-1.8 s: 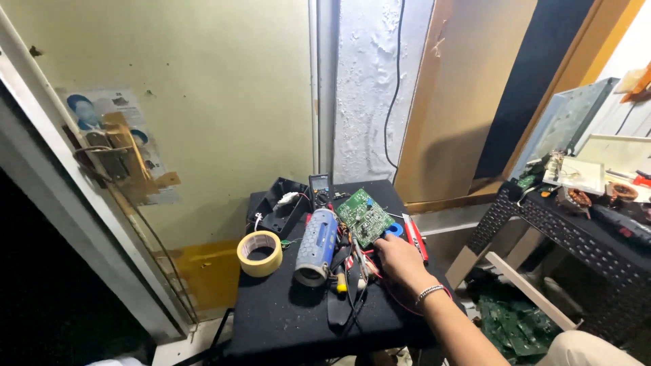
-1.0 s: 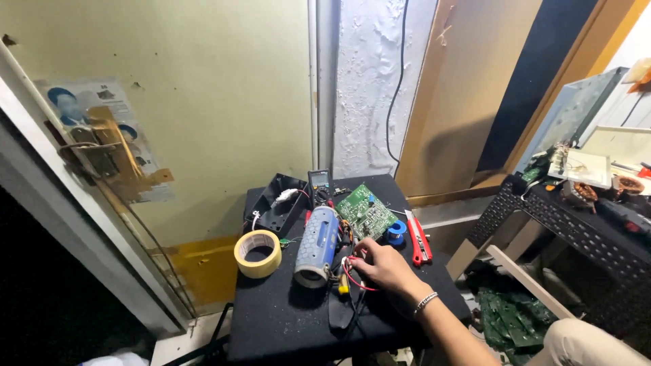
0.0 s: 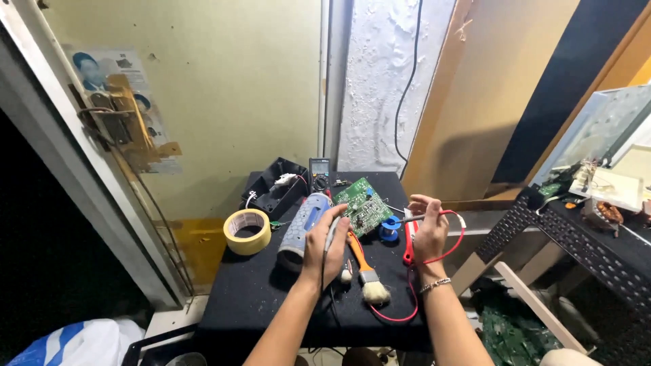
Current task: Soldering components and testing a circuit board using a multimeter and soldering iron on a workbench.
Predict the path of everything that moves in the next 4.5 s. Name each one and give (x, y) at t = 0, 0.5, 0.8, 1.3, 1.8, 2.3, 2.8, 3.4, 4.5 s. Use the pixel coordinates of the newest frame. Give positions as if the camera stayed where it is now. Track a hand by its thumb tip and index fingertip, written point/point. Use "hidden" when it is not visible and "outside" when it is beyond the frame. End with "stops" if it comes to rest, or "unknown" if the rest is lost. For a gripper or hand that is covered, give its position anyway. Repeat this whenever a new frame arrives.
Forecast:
red-lead multimeter probe: (422, 217) (423, 207) (419, 214) (407, 220) (403, 220) (402, 219) (401, 221) stops
grey multimeter probe with black lead: (332, 233) (352, 219) (351, 222) stops
left hand: (343, 219)/(347, 209) (362, 215)/(358, 212) (361, 218)/(358, 215) (367, 226)/(364, 223) stops
right hand: (440, 201)/(413, 199) (411, 199)/(410, 198) (410, 210)/(406, 209) (390, 215)/(387, 214) (385, 215)/(384, 212) (386, 217)/(384, 214) stops

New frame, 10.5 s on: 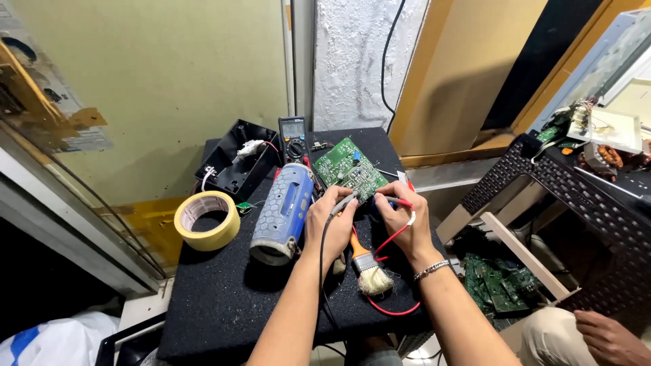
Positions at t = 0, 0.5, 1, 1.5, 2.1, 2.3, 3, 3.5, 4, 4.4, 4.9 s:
red-lead multimeter probe: (398, 201) (398, 202) (397, 200) (397, 201) (401, 200) (399, 201) (419, 193) (408, 190) stops
grey multimeter probe with black lead: (343, 203) (343, 204) (343, 203) (344, 203) (345, 205) (345, 204) (356, 202) (339, 189) (347, 186) stops
left hand: (354, 202)/(352, 194) (354, 203)/(352, 194) (353, 202)/(352, 195) (353, 203)/(351, 194) (354, 203)/(352, 195) (355, 202)/(352, 195) (366, 196)/(365, 188) (353, 179)/(353, 174) (364, 176)/(361, 166) (365, 177)/(361, 173) (363, 172)/(361, 171)
right hand: (378, 197)/(377, 194) (379, 197)/(377, 194) (378, 197)/(377, 194) (379, 197)/(377, 194) (380, 196)/(378, 192) (378, 195)/(377, 191) (404, 177)/(395, 173) (389, 178)/(387, 174) stops

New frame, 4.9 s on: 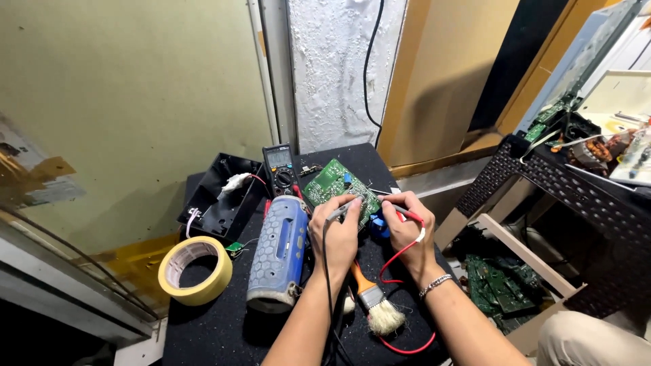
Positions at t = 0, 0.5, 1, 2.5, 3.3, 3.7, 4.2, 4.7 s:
red-lead multimeter probe: (406, 212) (406, 211) (405, 212) (407, 209) (319, 258) stops
grey multimeter probe with black lead: (340, 211) (342, 212) (343, 212) (342, 214) (245, 309) outside hidden hidden
green circuit board: (341, 189) (341, 189) (341, 189) (341, 189) (341, 189) (330, 182) (412, 235) (424, 242)
blue cylindrical speaker with strap: (279, 253) (279, 253) (279, 253) (279, 253) (279, 253) (279, 253) (279, 253) (277, 231)
left hand: (358, 200)/(355, 198) (359, 201)/(356, 199) (360, 204)/(357, 200) (360, 205)/(358, 202) (263, 266)/(261, 245) outside/(205, 326) (286, 307)/(249, 277) (298, 257)/(252, 241)
right hand: (386, 202)/(383, 200) (387, 203)/(385, 200) (387, 203)/(384, 199) (384, 201)/(383, 197) (385, 214)/(375, 204) (353, 168)/(352, 162) (436, 261)/(440, 245) (446, 273)/(453, 257)

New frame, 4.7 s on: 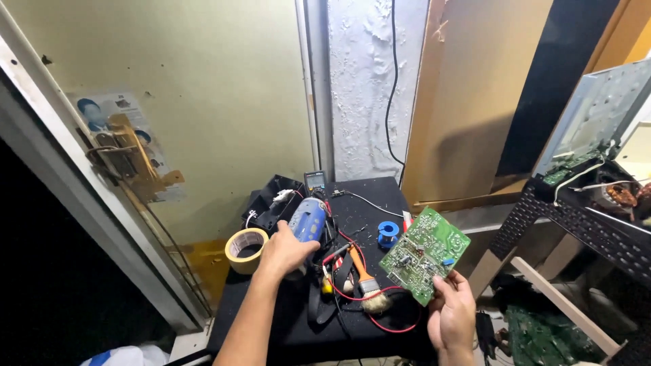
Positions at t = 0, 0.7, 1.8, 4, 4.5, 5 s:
green circuit board: (424, 255) (427, 257) (423, 257) hidden (408, 265) (368, 272)
blue cylindrical speaker with strap: (305, 226) (268, 205) (209, 33) (354, 150) stops
left hand: (316, 244)/(288, 232) (259, 229)/(254, 205) (237, 30)/outside (367, 172)/(342, 152) (365, 169)/(338, 152) (358, 167)/(331, 145)

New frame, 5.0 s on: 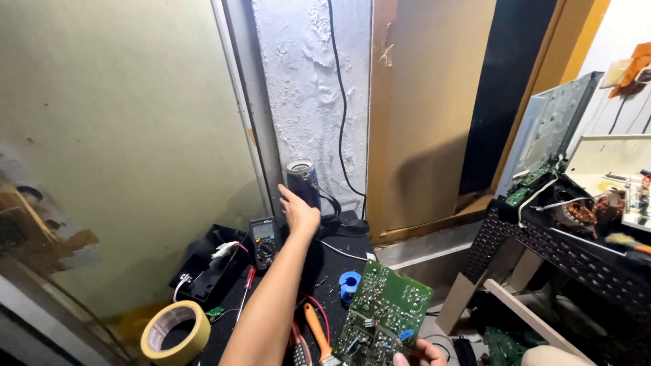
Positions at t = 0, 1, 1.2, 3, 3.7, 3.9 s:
green circuit board: (332, 342) outside outside outside (227, 364) (229, 362)
orange-handled soldering iron: hidden hidden hidden (390, 345) (400, 332) (402, 329)
left hand: (312, 209)/(280, 186) outside outside outside outside outside/(185, 365)

